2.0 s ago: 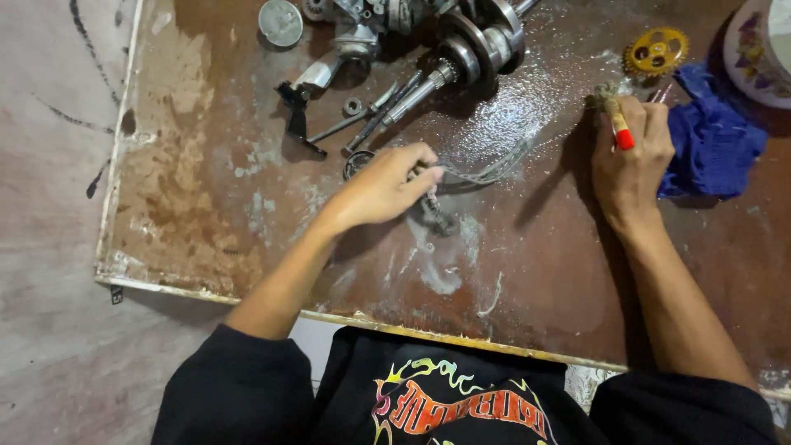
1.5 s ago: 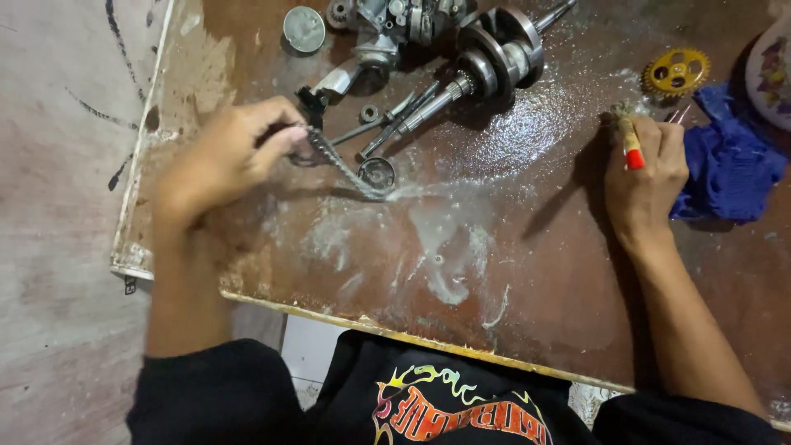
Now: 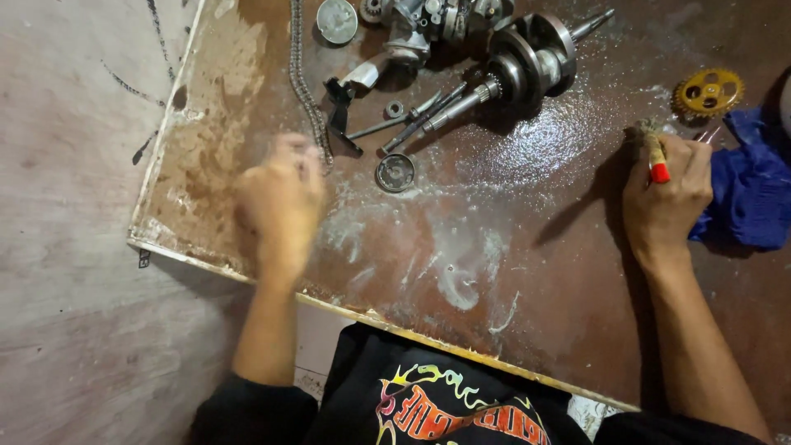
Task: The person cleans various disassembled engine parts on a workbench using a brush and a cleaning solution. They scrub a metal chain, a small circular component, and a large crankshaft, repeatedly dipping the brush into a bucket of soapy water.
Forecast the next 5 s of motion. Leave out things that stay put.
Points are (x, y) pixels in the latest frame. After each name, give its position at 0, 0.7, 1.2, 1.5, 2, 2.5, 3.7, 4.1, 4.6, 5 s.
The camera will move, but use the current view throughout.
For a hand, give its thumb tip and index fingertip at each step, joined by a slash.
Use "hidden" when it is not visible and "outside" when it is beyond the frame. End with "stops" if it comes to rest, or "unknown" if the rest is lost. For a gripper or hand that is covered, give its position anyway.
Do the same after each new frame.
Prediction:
wooden brush with red tip: (654, 152) (664, 159) outside outside (611, 158) (588, 169) (744, 131) (756, 138) (718, 139) (608, 143)
small round metal part with holes: (395, 173) (442, 164) (555, 170) (547, 164) (544, 165) (536, 170) (554, 172) (554, 190) (540, 143) (525, 158)
left hand: (309, 148)/(302, 146) (441, 183)/(442, 176) (525, 189)/(534, 189) (539, 184)/(536, 173) (538, 187)/(542, 117) (541, 197)/(550, 113) (556, 199)/(556, 171) (557, 219)/(559, 185) (550, 155)/(549, 141) (543, 179)/(526, 139)
right hand: (655, 160)/(653, 151) (660, 151)/(667, 147) outside outside (568, 173)/(580, 150) (558, 176)/(565, 157) (661, 135)/(682, 117) (676, 140)/(700, 123) (642, 141)/(664, 121) (559, 150)/(569, 130)

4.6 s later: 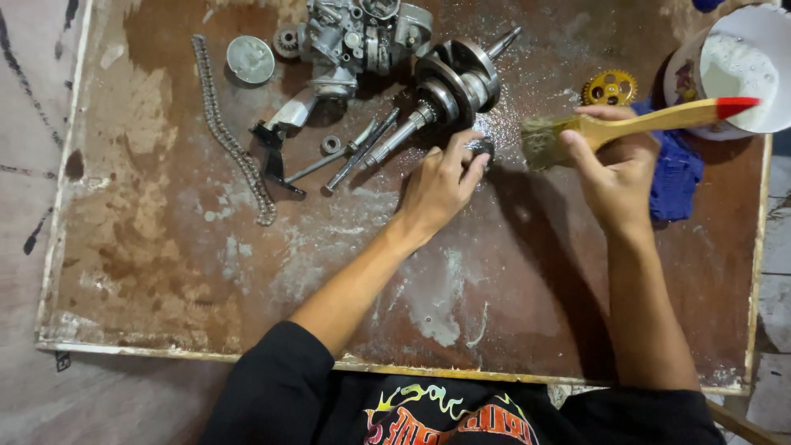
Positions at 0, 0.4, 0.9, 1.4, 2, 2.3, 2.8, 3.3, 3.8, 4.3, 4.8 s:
wooden brush with red tip: (630, 126) (539, 143) (531, 124) (520, 143) (522, 132) (519, 139) (524, 127) (586, 96) (594, 95) (588, 101) (598, 108)
small round metal part with holes: (478, 151) (467, 167) (464, 163) (461, 166) (457, 165) (457, 164) (469, 160) (480, 154) stops
steel crankshaft: (456, 83) (456, 83) (456, 83) (456, 83) (456, 83) (456, 83) (456, 83) (456, 83) (467, 76) (474, 95) (482, 106)
left hand: (490, 161)/(485, 146) (488, 184)/(464, 148) (475, 186)/(465, 143) (469, 183)/(467, 151) (467, 180)/(468, 144) (462, 179)/(464, 152) (468, 179)/(464, 143) (498, 177)/(468, 153) (462, 142)/(438, 116) (436, 151)/(414, 153) (432, 93)/(431, 97)
right hand: (568, 136)/(583, 115) (497, 155)/(502, 135) (501, 141)/(503, 127) (486, 161)/(491, 144) (490, 150)/(491, 138) (493, 138)/(490, 133) (502, 131)/(505, 133) (540, 98)/(541, 115) (549, 98)/(552, 107) (545, 103)/(546, 116) (560, 102)/(555, 91)

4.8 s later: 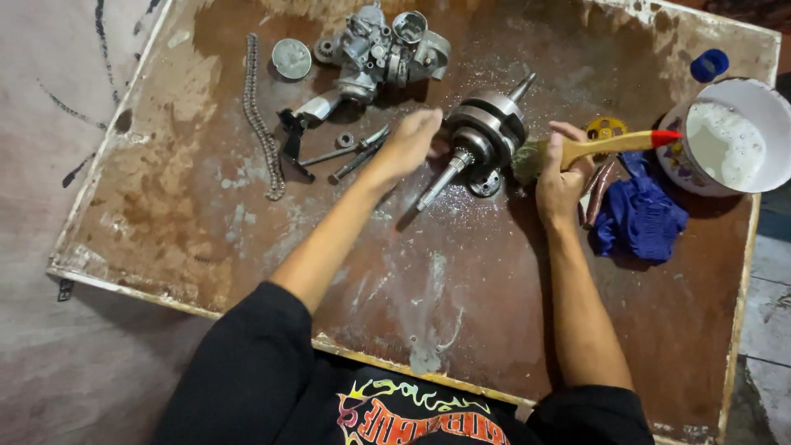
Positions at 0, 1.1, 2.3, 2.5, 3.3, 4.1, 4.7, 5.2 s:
wooden brush with red tip: (587, 147) (778, 115) outside (740, 98) (580, 85) (587, 80) (599, 93) (572, 95)
steel crankshaft: (484, 131) (488, 118) (488, 120) (487, 121) (474, 115) (480, 124) (483, 135) (490, 138)
left hand: (441, 112)/(442, 118) (498, 114)/(482, 78) (508, 152)/(484, 75) (510, 167)/(480, 65) (490, 101)/(483, 95) (492, 104)/(485, 98) (492, 118)/(488, 92) (512, 160)/(481, 95)
right hand: (554, 138)/(551, 129) (781, 112)/(783, 110) outside/(777, 92) (711, 107)/(761, 89) (545, 74)/(545, 79) (568, 92)/(559, 103) (563, 87)/(554, 89) (553, 98)/(546, 109)

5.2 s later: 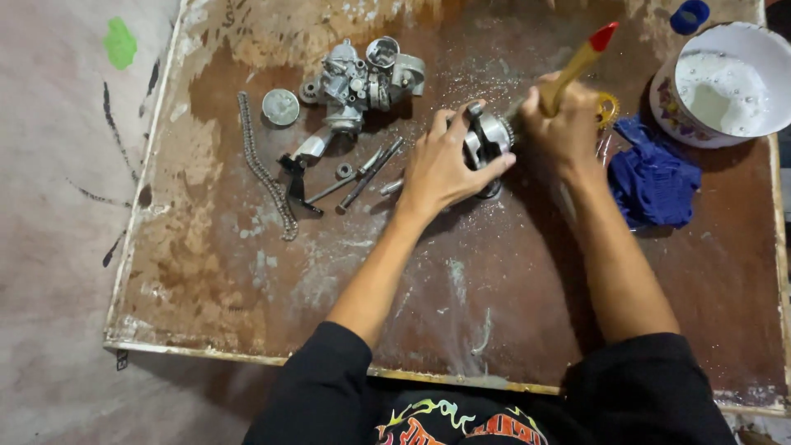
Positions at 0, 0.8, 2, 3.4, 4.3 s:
wooden brush with red tip: (559, 84) (525, 103) (574, 127) (560, 90) (505, 92)
steel crankshaft: (486, 142) (462, 147) (464, 147) (472, 167) (456, 156)
left hand: (510, 159)/(469, 103) (470, 162)/(426, 120) (461, 154)/(423, 117) (491, 203)/(452, 141) (480, 171)/(451, 145)
right hand: (541, 90)/(535, 102) (490, 98)/(497, 109) (539, 99)/(526, 112) (537, 79)/(522, 101) (479, 89)/(478, 107)

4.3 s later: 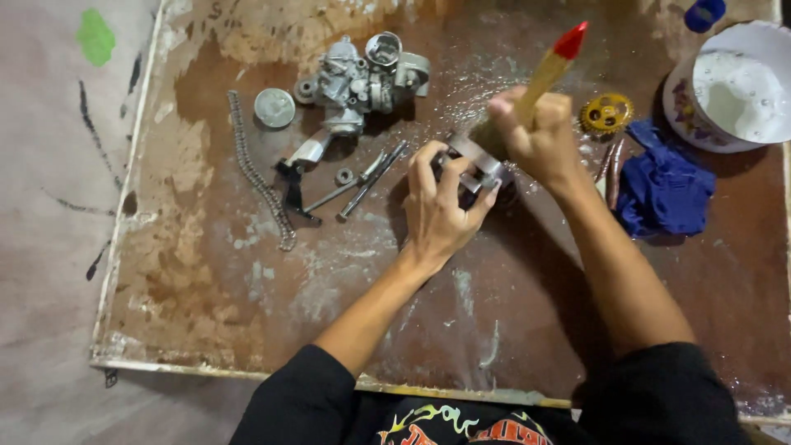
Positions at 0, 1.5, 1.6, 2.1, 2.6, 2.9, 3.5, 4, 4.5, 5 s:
wooden brush with red tip: (526, 101) outside outside outside outside outside outside (627, 144) (554, 150) (539, 153)
steel crankshaft: (471, 168) (478, 178) (471, 173) (466, 167) (461, 168) (463, 153) (487, 157) (474, 162) (470, 169) (469, 167)
left hand: (496, 185)/(467, 157) (502, 215)/(456, 156) (497, 207)/(448, 157) (487, 200)/(437, 156) (488, 195)/(432, 141) (489, 174)/(447, 123) (491, 200)/(472, 120) (448, 195)/(463, 132) (464, 192)/(458, 134) (496, 190)/(453, 135)
right hand: (500, 98)/(495, 115) outside outside (778, 100)/(785, 111) (786, 90)/(777, 100) outside/(782, 95) outside (608, 158)/(589, 163) (538, 168)/(520, 179) (535, 160)/(524, 169)

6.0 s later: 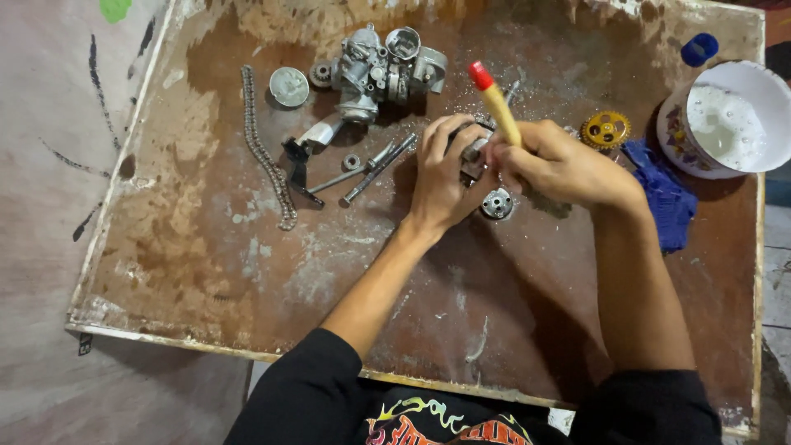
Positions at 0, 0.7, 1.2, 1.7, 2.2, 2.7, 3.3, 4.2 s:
wooden brush with red tip: (513, 133) (547, 122) (567, 87) (534, 110) (571, 82) (540, 113) (572, 107) (563, 87)
left hand: (498, 170)/(481, 131) (486, 153)/(482, 134) (483, 156)/(480, 132) (476, 145)/(469, 137) (473, 142)/(463, 132) (464, 133)/(457, 128) stops
right hand: (500, 153)/(490, 165) (507, 129)/(499, 115) (529, 86)/(537, 83) (506, 97)/(509, 105) (530, 68)/(536, 75) (514, 91)/(509, 111) (535, 82)/(535, 111) (522, 90)/(536, 120)

